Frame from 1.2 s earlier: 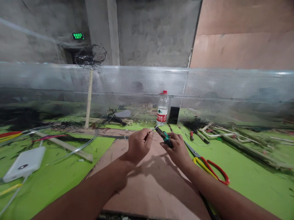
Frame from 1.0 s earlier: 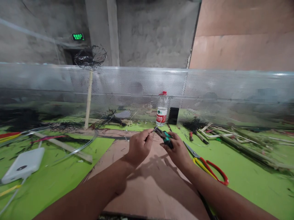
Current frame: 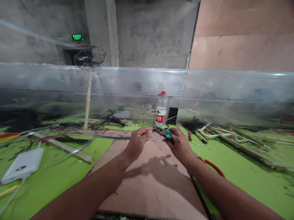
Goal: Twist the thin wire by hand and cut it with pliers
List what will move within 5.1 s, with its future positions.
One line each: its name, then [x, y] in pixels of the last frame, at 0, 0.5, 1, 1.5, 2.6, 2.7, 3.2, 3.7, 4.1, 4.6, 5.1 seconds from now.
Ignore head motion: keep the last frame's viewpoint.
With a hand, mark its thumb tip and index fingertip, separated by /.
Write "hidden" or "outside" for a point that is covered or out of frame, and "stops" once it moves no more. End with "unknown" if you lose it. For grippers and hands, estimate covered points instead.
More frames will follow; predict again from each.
green-handled pliers: [165, 134] [166, 135] [163, 138] [167, 147] [165, 154] [165, 155] [164, 153] [161, 149] [164, 144] [163, 146] [162, 147]
thin silver wire loop: [158, 124] [150, 121] [132, 113] [134, 119] [134, 121] [134, 121] [134, 123] [137, 126] [141, 128] [139, 126] [132, 118]
left hand: [152, 131]/[154, 132] [147, 130]/[149, 129] [146, 134]/[149, 128] [144, 131]/[148, 128] [144, 137]/[151, 135] [145, 137]/[151, 135] [146, 137]/[150, 135] [149, 134]/[151, 131] [148, 131]/[148, 127] [148, 133]/[150, 128] [147, 134]/[150, 127]
right hand: [166, 140]/[165, 139] [162, 141]/[163, 143] [160, 144]/[161, 147] [165, 148]/[164, 152] [164, 151]/[171, 159] [165, 150]/[172, 159] [162, 152]/[164, 159] [155, 152]/[158, 159] [160, 146]/[160, 150] [159, 149]/[158, 151] [159, 150]/[155, 151]

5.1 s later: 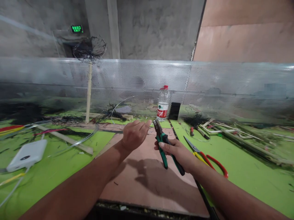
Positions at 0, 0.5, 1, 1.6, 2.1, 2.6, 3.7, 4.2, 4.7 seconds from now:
green-handled pliers: [163, 141] [163, 141] [163, 141] [163, 141] [164, 141] [167, 135] [184, 127] [169, 130] [164, 135]
thin silver wire loop: [132, 111] [132, 112] [133, 115] [134, 115] [137, 117] [148, 115] [165, 134] [150, 114] [159, 117]
left hand: [147, 127]/[151, 121] [148, 127]/[151, 122] [149, 128]/[152, 123] [149, 128]/[152, 121] [151, 125]/[153, 120] [146, 121]/[147, 117] [162, 141]/[165, 137] [145, 120]/[147, 121] [150, 124]/[151, 128]
right hand: [160, 144]/[156, 144] [160, 143]/[158, 146] [159, 144]/[157, 146] [159, 144]/[157, 147] [158, 145]/[160, 149] [162, 138]/[159, 137] [177, 127]/[175, 125] [165, 139]/[168, 143] [162, 142]/[165, 148]

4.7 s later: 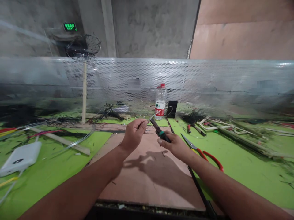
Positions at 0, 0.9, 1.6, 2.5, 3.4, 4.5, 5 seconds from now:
thin silver wire loop: [155, 115] [153, 118] [153, 119] [148, 117] [144, 121] [143, 117] [137, 113]
left hand: [147, 123]/[148, 127] [148, 124]/[150, 128] [149, 124]/[150, 129] [144, 122]/[146, 123] [149, 126]/[150, 126] [153, 128]/[154, 132] [152, 127]/[153, 131]

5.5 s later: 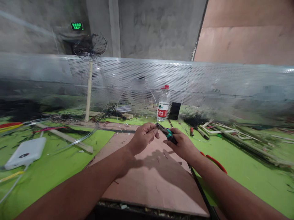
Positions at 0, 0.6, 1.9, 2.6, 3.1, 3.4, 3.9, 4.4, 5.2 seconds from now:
green-handled pliers: [168, 134] [167, 135] [168, 132] [169, 131] [168, 132] [168, 133] [172, 129] [172, 132] [170, 133]
thin silver wire loop: [137, 110] [125, 101] [137, 111] [133, 107] [126, 105] [126, 107] [144, 111] [160, 129] [162, 131]
left hand: [158, 130]/[158, 133] [153, 130]/[155, 133] [158, 130]/[157, 135] [158, 131]/[156, 137] [155, 130]/[155, 135] [155, 130]/[155, 135] [153, 124]/[152, 130] [159, 132]/[159, 136] [160, 133]/[158, 139]
right hand: [166, 141]/[169, 144] [165, 141]/[169, 144] [168, 138]/[170, 139] [170, 138]/[172, 140] [169, 138]/[173, 141] [167, 139]/[171, 141] [169, 134]/[171, 137] [168, 137]/[169, 139] [170, 137]/[168, 136]

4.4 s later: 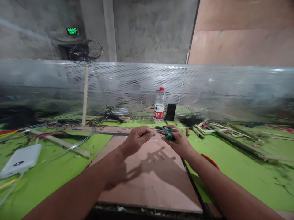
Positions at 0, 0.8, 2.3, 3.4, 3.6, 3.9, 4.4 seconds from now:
green-handled pliers: [166, 133] [165, 134] [160, 136] [177, 128] [176, 128] [170, 127] [165, 133]
thin silver wire loop: [154, 131] [156, 133] [147, 126] [147, 104] [141, 111] [125, 116] [114, 118]
left hand: [153, 133]/[153, 137] [154, 135]/[152, 141] [148, 129]/[150, 129] [156, 142]/[158, 139] [157, 144]/[160, 144] [155, 136]/[154, 140] [153, 131]/[153, 136]
right hand: [163, 138]/[164, 140] [165, 138]/[163, 137] [157, 142]/[161, 146] [169, 131]/[169, 129] [167, 132]/[167, 133] [165, 133]/[166, 137] [165, 137]/[167, 138]

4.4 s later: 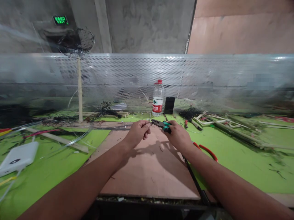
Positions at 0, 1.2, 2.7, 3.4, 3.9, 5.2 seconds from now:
thin silver wire loop: [110, 112] [109, 111] [106, 112] [113, 114] [108, 109] [126, 110]
left hand: [151, 125]/[151, 129] [149, 125]/[150, 132] [149, 124]/[149, 131] [148, 125]/[149, 131] [145, 124]/[147, 125] [147, 122]/[150, 118]
right hand: [164, 130]/[166, 131] [158, 135]/[164, 136] stops

